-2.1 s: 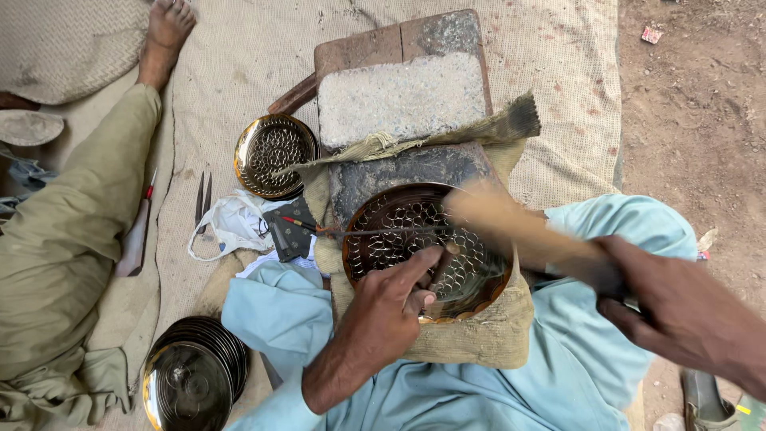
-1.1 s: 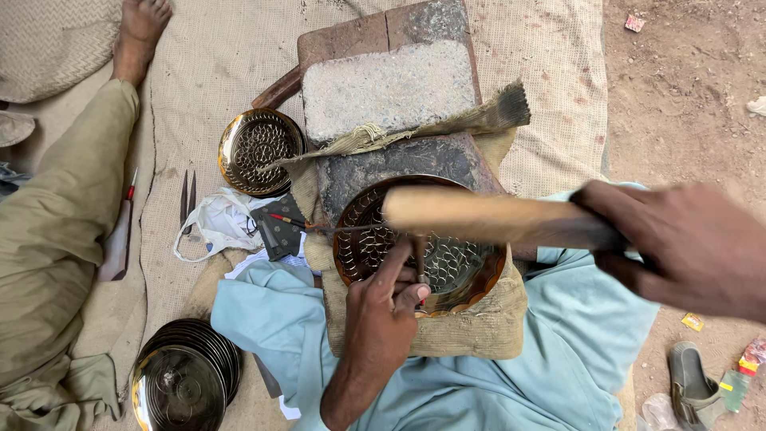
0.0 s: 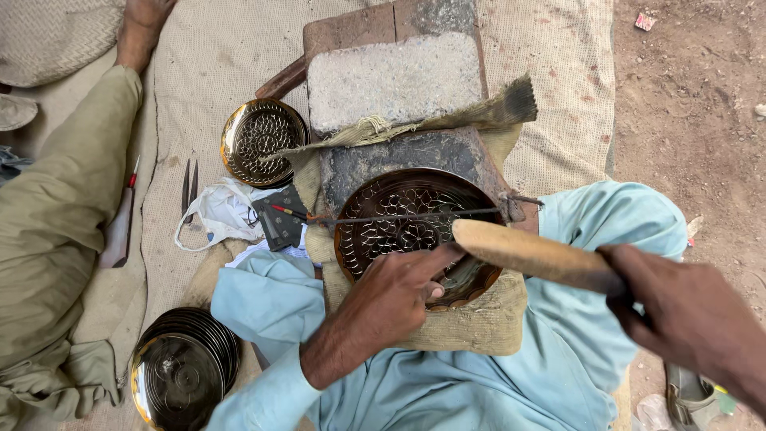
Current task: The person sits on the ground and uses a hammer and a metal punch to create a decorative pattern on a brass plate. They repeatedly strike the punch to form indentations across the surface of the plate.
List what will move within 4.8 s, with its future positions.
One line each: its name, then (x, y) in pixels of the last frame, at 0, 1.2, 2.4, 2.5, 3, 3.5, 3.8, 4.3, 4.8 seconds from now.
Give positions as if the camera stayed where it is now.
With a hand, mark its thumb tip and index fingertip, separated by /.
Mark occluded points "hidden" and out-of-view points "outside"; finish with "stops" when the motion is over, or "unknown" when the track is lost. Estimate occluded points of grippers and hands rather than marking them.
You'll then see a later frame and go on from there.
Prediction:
wooden mallet stick: (545, 257) (551, 263) (496, 198) (479, 197) (494, 196) (569, 278) (575, 256) (544, 226) (408, 176)
metal punch with red tip: (445, 266) (445, 269) (402, 263) (397, 267) (429, 259) (475, 283) (465, 273) (446, 264) (402, 266)
left hand: (436, 285)/(463, 244) (441, 289)/(456, 239) (429, 274)/(398, 245) (427, 276)/(391, 252) (440, 283)/(423, 232) (456, 293)/(491, 257) (459, 288)/(489, 247) (441, 278)/(459, 232) (428, 276)/(394, 256)
right hand: (609, 300)/(608, 259) (625, 301)/(621, 260) (598, 208)/(582, 159) (575, 190)/(549, 144) (598, 207)/(574, 173) (616, 299)/(623, 264) (615, 292)/(626, 263) (620, 242)/(618, 194) (540, 170)/(512, 132)

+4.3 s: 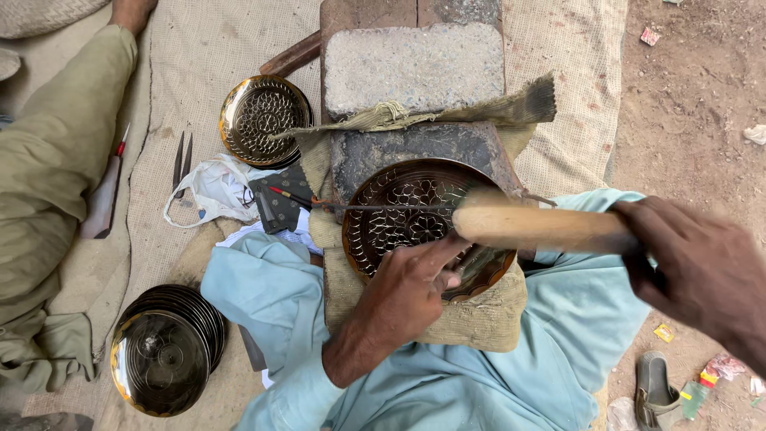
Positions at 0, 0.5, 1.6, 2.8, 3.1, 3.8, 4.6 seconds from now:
wooden mallet stick: (551, 229) (425, 166) (614, 256) (415, 130) (501, 184) (594, 245) (516, 191)
metal punch with red tip: (458, 257) (411, 257) (484, 272) (414, 255) (435, 257) (479, 259) (437, 257)
left hand: (451, 271)/(476, 226) (436, 269)/(404, 246) (465, 286)/(493, 248) (440, 269)/(410, 248) (446, 270)/(424, 234) (470, 280)/(489, 239) (450, 270)/(430, 234)
right hand: (624, 250)/(627, 202) (563, 171)/(537, 131) (631, 284)/(650, 250) (557, 164)/(528, 128) (599, 173)/(568, 144) (653, 275)/(647, 235) (632, 186)/(602, 151)

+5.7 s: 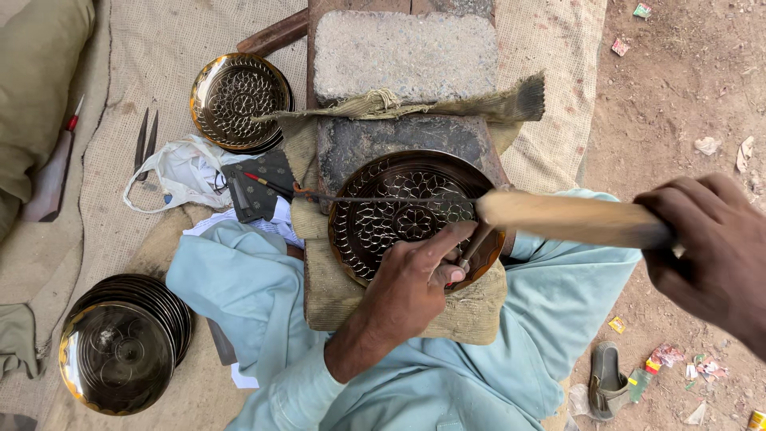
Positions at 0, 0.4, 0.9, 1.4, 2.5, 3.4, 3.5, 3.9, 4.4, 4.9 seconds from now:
wooden mallet stick: (577, 219) (587, 254) (587, 228) (554, 260) (510, 215) (490, 208) (506, 193) (519, 287) (530, 301) (514, 249)
metal punch with red tip: (472, 248) (450, 254) (313, 195) (449, 248) (382, 239) (412, 240) (421, 231) (456, 248) (463, 256) (446, 246)
left hand: (462, 267)/(478, 220) (439, 263)/(458, 237) (327, 222)/(307, 176) (428, 266)/(464, 229) (408, 253)/(384, 223) (419, 254)/(408, 204) (417, 258)/(418, 206) (433, 261)/(472, 231) (423, 263)/(483, 233) (426, 256)/(472, 226)
right hand: (641, 244)/(641, 199) (616, 275)/(629, 251) (572, 277)/(591, 251) (543, 313)/(566, 279) (569, 257)/(568, 208) (581, 231)/(572, 202) (573, 256)/(572, 218) (550, 340)/(564, 303) (539, 350)/(556, 315) (566, 290)/(575, 250)

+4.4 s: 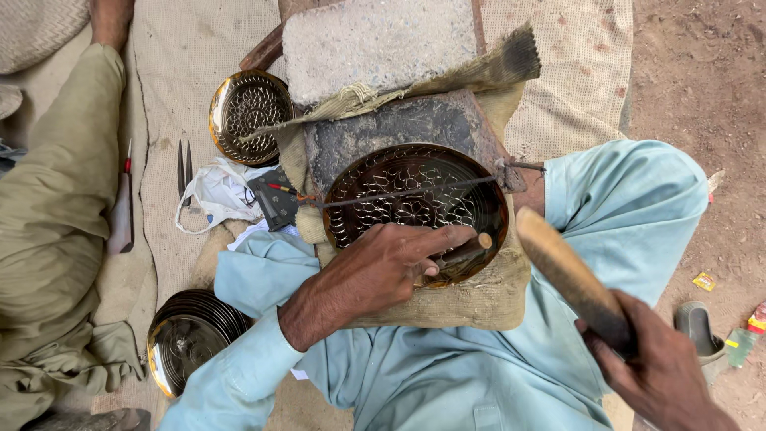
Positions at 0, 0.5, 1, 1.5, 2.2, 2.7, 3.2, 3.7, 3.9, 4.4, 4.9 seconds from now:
wooden mallet stick: (574, 281) (545, 225) (461, 173) (458, 146) (560, 254) (613, 240) (592, 122) (389, 111) (387, 157) (460, 117) (545, 199)
metal punch with red tip: (461, 253) (441, 244) (379, 246) (403, 227) (453, 247) (470, 248) (441, 224) (383, 242) (384, 239) (405, 227) (433, 233)
left hand: (421, 264)/(478, 225) (422, 257)/(465, 219) (408, 256)/(367, 232) (418, 251)/(394, 204) (434, 264)/(471, 223) (444, 262)/(481, 221) (427, 254)/(441, 203) (412, 255)/(362, 226) (414, 254)/(367, 221) (421, 253)/(391, 203) (436, 256)/(428, 196)
right hand: (589, 336)/(608, 295) (613, 267)/(621, 217) (567, 172)/(538, 121) (596, 164)/(578, 136) (595, 302)/(616, 270) (607, 286)/(633, 258) (625, 218)/(629, 172) (544, 148)/(515, 94) (522, 135)/(476, 88) (611, 161)/(590, 128) (651, 244)/(642, 197)

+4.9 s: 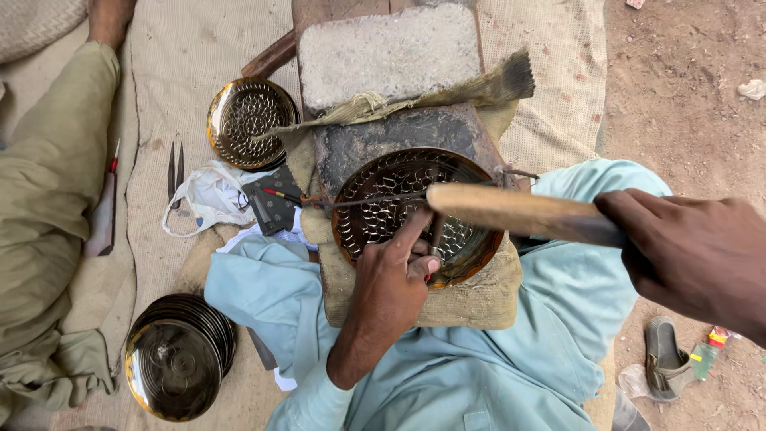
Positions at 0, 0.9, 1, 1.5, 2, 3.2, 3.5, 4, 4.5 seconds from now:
wooden mallet stick: (533, 215) (592, 247) (667, 214) (525, 180) (414, 162) (572, 221) (611, 242) (570, 226) (521, 193)
metal punch with red tip: (434, 239) (475, 250) (476, 252) (437, 233) (396, 244) (454, 243) (473, 257) (476, 248) (431, 245)
left hand: (436, 261)/(432, 205) (454, 266)/(491, 223) (454, 268)/(492, 228) (437, 257)/(436, 203) (422, 258)/(379, 228) (441, 268)/(453, 213) (449, 272)/(482, 233) (455, 262)/(479, 222) (434, 260)/(426, 214)
right hand: (625, 258)/(617, 217) (609, 294)/(627, 265) (610, 281)/(633, 258) (604, 228)/(601, 177) (537, 167)/(499, 114) (643, 268)/(632, 217) (629, 295)/(639, 257) (625, 265)/(634, 220) (626, 203)/(598, 152)

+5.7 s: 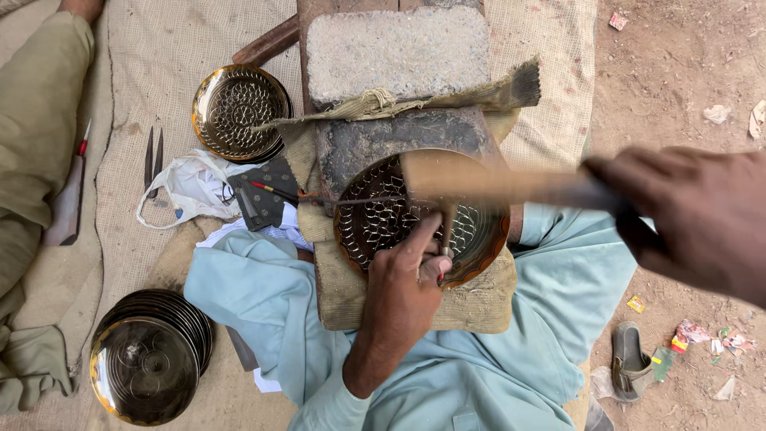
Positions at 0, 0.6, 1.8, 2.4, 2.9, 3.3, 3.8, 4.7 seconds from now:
wooden mallet stick: (517, 187) (569, 258) (443, 167) (514, 179) (615, 226) (615, 197) (557, 131) (491, 170)
metal punch with red tip: (446, 237) (481, 262) (410, 244) (445, 240) (484, 248) (482, 243) (455, 231) (441, 244)
left hand: (444, 259)/(442, 214) (459, 277)/(499, 240) (434, 258)/(404, 237) (449, 254)/(440, 209) (464, 268)/(490, 227) (462, 259)/(485, 216) (453, 258)/(453, 207) (451, 257)/(428, 212)
right hand: (616, 214)/(595, 152) (604, 289)/(626, 242) (568, 140)/(545, 101) (624, 181)/(611, 145) (622, 255)/(630, 220) (633, 227)/(649, 191) (633, 189)/(613, 143) (603, 155)/(577, 113)

